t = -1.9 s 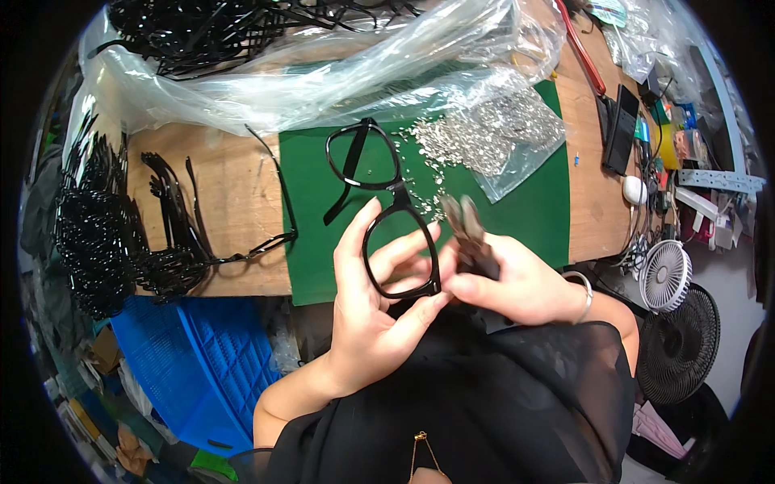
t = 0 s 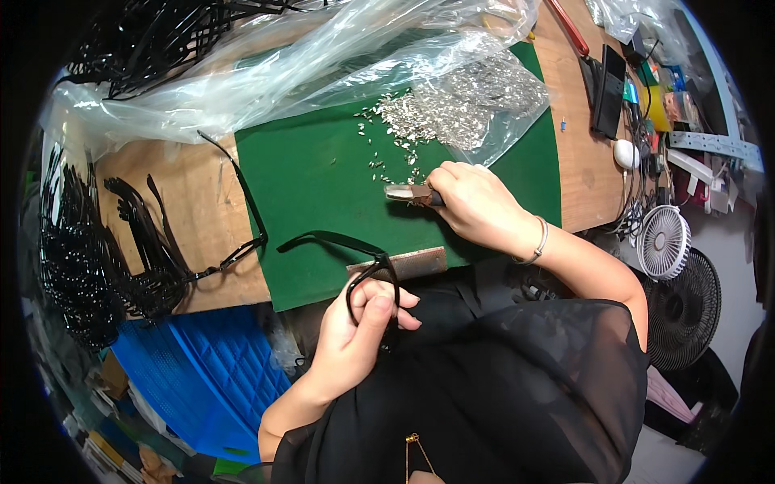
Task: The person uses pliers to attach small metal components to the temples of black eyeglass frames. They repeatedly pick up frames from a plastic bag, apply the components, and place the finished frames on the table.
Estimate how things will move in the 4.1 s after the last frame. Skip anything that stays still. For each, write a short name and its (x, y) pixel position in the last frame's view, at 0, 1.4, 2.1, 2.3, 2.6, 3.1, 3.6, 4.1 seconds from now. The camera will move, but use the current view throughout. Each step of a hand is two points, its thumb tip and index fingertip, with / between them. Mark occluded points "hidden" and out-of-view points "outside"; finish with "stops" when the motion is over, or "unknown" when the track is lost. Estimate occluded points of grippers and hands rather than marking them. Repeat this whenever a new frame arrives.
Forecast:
metal pliers: (420, 195) (457, 235) (460, 228) (441, 297) (421, 309) (418, 295) (409, 220) (422, 237)
black eyeglass frame: (383, 302) (405, 298) (387, 310) (374, 328) (376, 344) (363, 337) (258, 236) (237, 256)
left hand: (391, 300)/(386, 285) (431, 312)/(407, 259) (416, 338)/(393, 276) (399, 357)/(397, 310) (398, 363)/(395, 320) (379, 345)/(377, 314) (267, 251)/(251, 216) outside
right hand: (440, 202)/(439, 189) (412, 259)/(421, 251) (421, 268)/(422, 250) (428, 321)/(429, 299) (426, 318)/(421, 296) (414, 321)/(419, 291) (400, 250)/(414, 232) (436, 241)/(432, 227)

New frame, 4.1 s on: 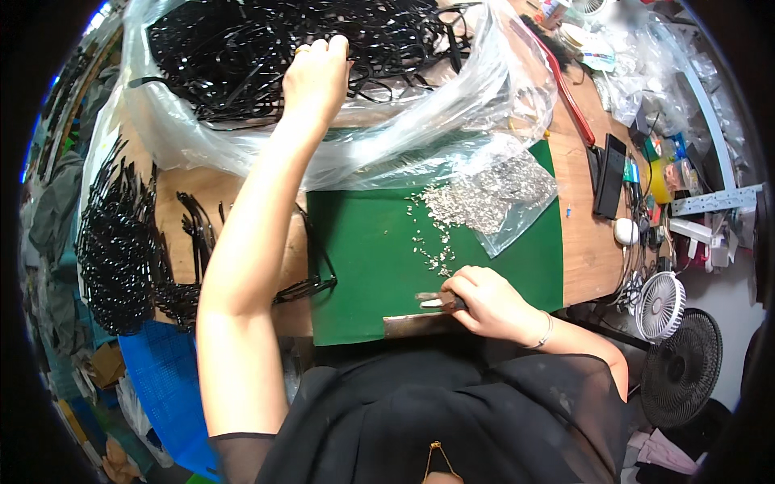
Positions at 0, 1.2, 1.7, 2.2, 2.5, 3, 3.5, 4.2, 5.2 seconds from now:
metal pliers: (446, 300) (447, 252) (505, 291) (467, 294) (460, 343) (447, 334) (460, 287) (483, 291) (446, 347)
black eyeglass frame: hidden (381, 277) (431, 245) (416, 250) (405, 264) (414, 258) (402, 298) (417, 336) (402, 368)
left hand: (345, 61)/(338, 49) (422, 370)/(355, 275) (467, 318)/(423, 254) (451, 343)/(393, 259) (437, 352)/(378, 262) (434, 342)/(398, 258) (422, 390)/(388, 290) (431, 357)/(422, 325) (419, 394)/(421, 356)
right hand: (456, 304)/(454, 293) (451, 268)/(457, 259) (470, 305)/(475, 299) (448, 320)/(445, 326) (450, 366)/(449, 349) (450, 353)/(461, 340) (465, 299)/(467, 287) (455, 309)/(461, 307) (449, 360)/(444, 344)

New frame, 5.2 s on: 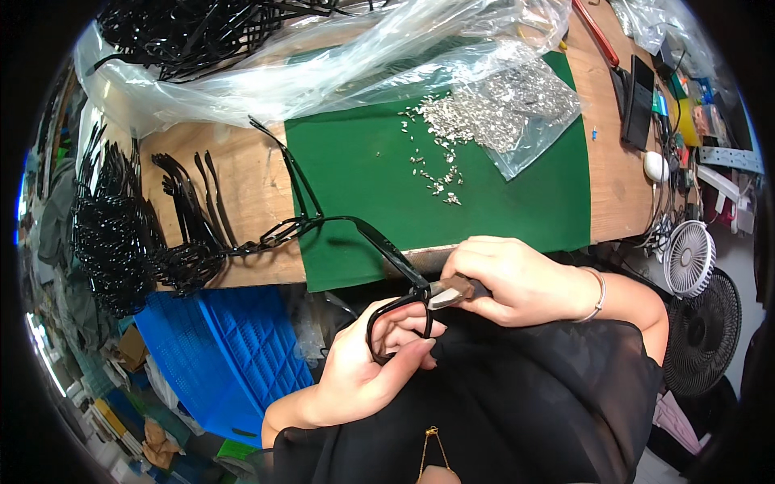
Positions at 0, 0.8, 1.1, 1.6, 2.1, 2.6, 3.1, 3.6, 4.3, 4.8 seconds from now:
metal pliers: (458, 289) (467, 268) (454, 254) (458, 250) (453, 238) (445, 200) (527, 228) (506, 207) (463, 279) (481, 232)
black eyeglass frame: (406, 315) (378, 298) (295, 225) (287, 237) stops
black eyeglass frame: hidden hidden hidden hidden (336, 29) (335, 195) (428, 163) (445, 160) (416, 190) (399, 212)
left hand: (424, 349)/(425, 301) (387, 321)/(389, 283) (297, 239)/(285, 199) outside (231, 31)/(281, 27) (403, 320)/(279, 206) (464, 264)/(405, 179) (474, 258)/(419, 169) (449, 293)/(382, 192) (425, 328)/(364, 209)
right hand: (462, 305)/(454, 285) (455, 295)/(460, 262) (448, 276)/(457, 255) (453, 268)/(455, 248) (471, 249)/(461, 210) (456, 213)/(461, 203) (478, 245)/(487, 237) (472, 246)/(479, 244) (468, 305)/(481, 279) (480, 255)/(489, 234)

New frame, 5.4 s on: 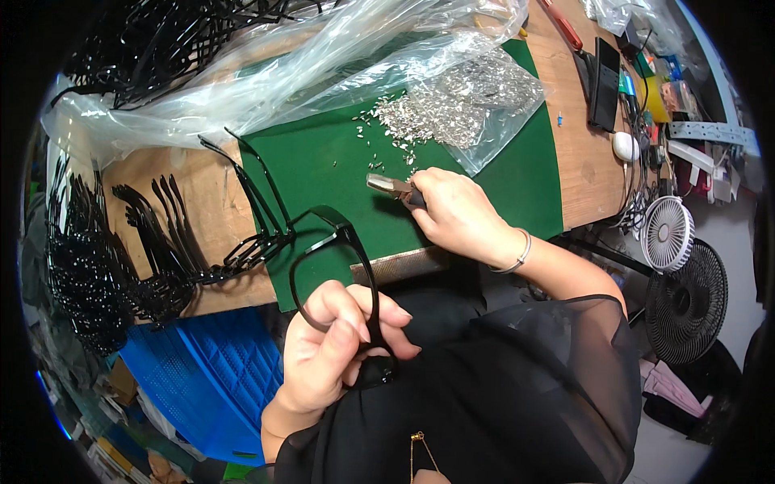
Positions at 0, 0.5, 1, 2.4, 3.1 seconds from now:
metal pliers: (404, 192) (463, 229) (456, 223) (424, 285) (426, 220)
black eyeglass frame: (363, 317) (410, 293) (411, 300) (374, 329) (267, 233)
left hand: (352, 323)/(362, 321) (425, 312)/(404, 260) (433, 319)/(413, 262) (383, 337)/(380, 300) (294, 232)/(259, 185)
right hand: (419, 208)/(423, 195) (431, 251)/(437, 245) (421, 256)/(425, 243) (415, 302)/(417, 276) (415, 246)/(418, 225)

